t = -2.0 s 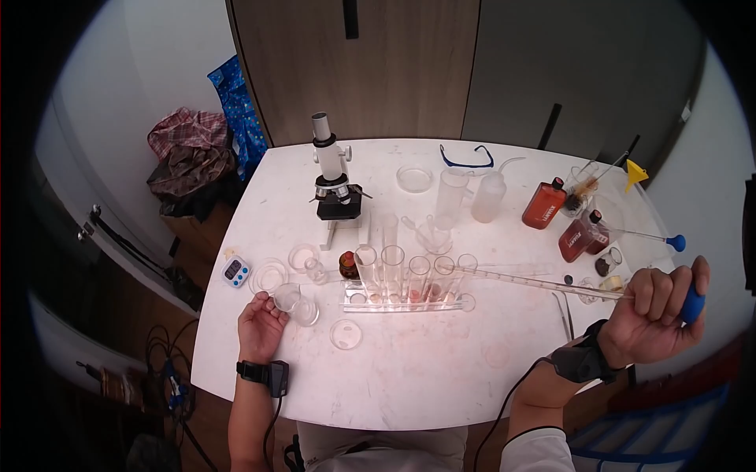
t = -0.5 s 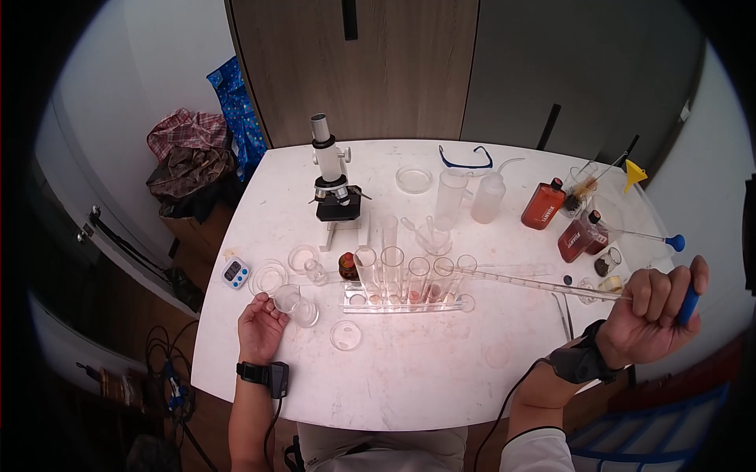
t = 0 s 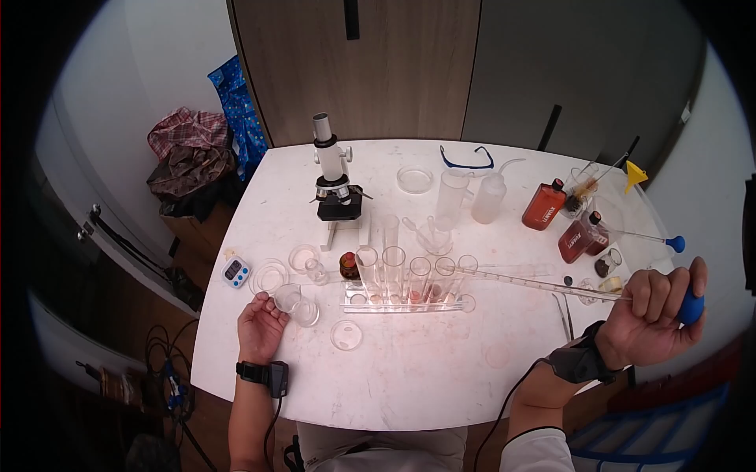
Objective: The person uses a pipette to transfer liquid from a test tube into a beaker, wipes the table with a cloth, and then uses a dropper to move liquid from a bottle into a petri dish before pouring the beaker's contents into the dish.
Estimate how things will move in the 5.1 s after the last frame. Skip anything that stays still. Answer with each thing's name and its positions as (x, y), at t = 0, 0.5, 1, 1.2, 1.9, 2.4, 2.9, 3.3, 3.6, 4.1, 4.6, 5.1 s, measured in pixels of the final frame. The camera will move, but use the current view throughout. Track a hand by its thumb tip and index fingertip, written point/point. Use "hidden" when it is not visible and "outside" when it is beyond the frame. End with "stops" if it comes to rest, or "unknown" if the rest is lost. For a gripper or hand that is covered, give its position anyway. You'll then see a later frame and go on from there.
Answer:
long glass pipette with blue bulb: (574, 290) (571, 292) (578, 298) (578, 298) (576, 300) (579, 312) (575, 309) (588, 317) (587, 316) (574, 309) (574, 305) (567, 305)
left hand: (259, 300)/(263, 298) (189, 262)/(192, 270) (184, 244)/(186, 251) (196, 263)/(198, 269) (231, 313)/(235, 320) (235, 314)/(238, 321) (238, 313)/(241, 321) (242, 312)/(246, 319) (245, 316)/(246, 316) (255, 323)/(249, 315) (254, 319)/(248, 322) (253, 319)/(248, 322)
right hand: (702, 312)/(695, 289) (703, 313)/(696, 296) (706, 322)/(701, 305) (707, 321)/(701, 304) (701, 337)/(700, 305) (698, 346)/(699, 313) (699, 348)/(698, 313) (698, 356)/(701, 326) (694, 352)/(697, 321) (697, 348)/(699, 320) (694, 344)/(696, 314) (697, 346)/(701, 320)

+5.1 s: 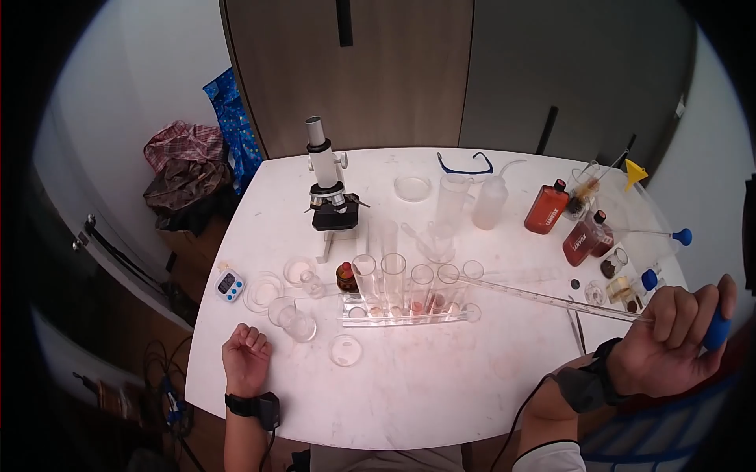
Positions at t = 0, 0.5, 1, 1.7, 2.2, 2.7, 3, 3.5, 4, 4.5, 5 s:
long glass pipette with blue bulb: (585, 307) (576, 303) (564, 313) (527, 258) (419, 245) (414, 248) (418, 249) (420, 249) (417, 251) stops
right hand: (722, 334)/(724, 306) (720, 349)/(725, 325) (718, 352)/(721, 317) (737, 190)/(687, 125) (514, 74)/(451, 82) (459, 117)/(425, 117) (456, 134)/(427, 127) (452, 147)/(425, 137) (453, 149)/(426, 139) (448, 145)/(420, 140) (449, 142)/(421, 140)

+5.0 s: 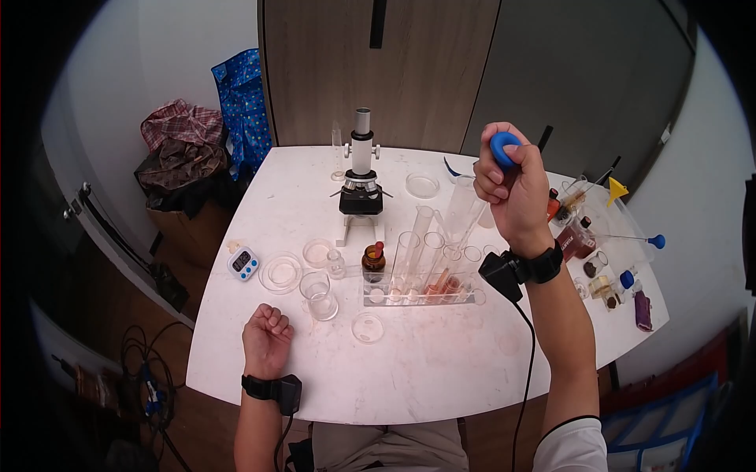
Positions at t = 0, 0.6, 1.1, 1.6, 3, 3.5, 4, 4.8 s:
right hand: (508, 146)/(489, 142) (511, 145)/(489, 143) (514, 142)/(490, 142) (516, 141)/(489, 144) (523, 133)/(492, 147) (521, 132)/(488, 147) (521, 130)/(488, 148) (527, 135)/(489, 151)

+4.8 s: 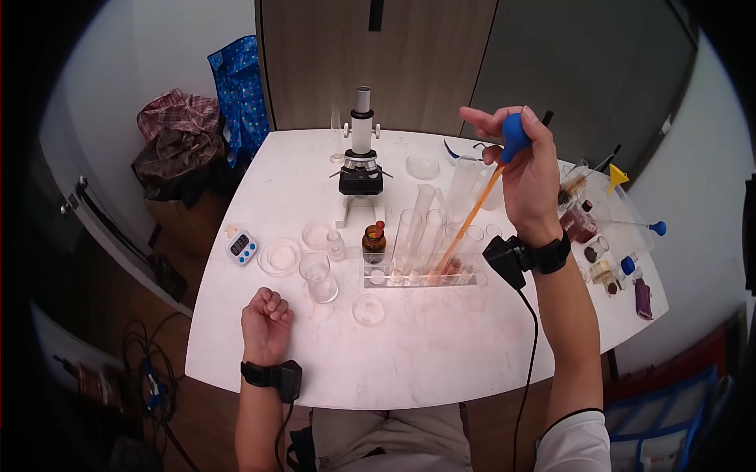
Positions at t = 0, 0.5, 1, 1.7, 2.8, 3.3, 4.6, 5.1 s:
long glass pipette with blue bulb: (480, 203) (478, 203) (485, 198) (566, 169) (592, 240) (581, 239) stops
right hand: (531, 109)/(494, 124) (528, 109)/(490, 128) (545, 104)/(508, 123) (673, 100)/(637, 88) (698, 257)/(689, 240) (689, 246)/(683, 230) (683, 240)/(682, 226) (684, 242)/(683, 226)

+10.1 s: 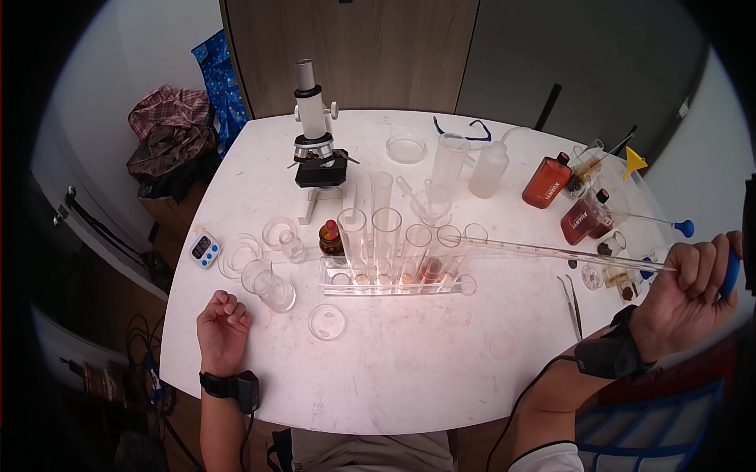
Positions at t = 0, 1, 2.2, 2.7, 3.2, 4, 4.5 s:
long glass pipette with blue bulb: (591, 257) (591, 260) (592, 263) (603, 272) (629, 257) (585, 165) (430, 158)
left hand: (227, 306)/(222, 300) (227, 306)/(222, 300) (226, 305)/(221, 299) (226, 306)/(221, 300) (235, 317)/(228, 304) (222, 281)/(224, 290) (235, 298)/(235, 292)
right hand: (729, 276)/(737, 250) (731, 282)/(737, 252) (736, 296)/(739, 261) (738, 318)/(744, 280) unknown

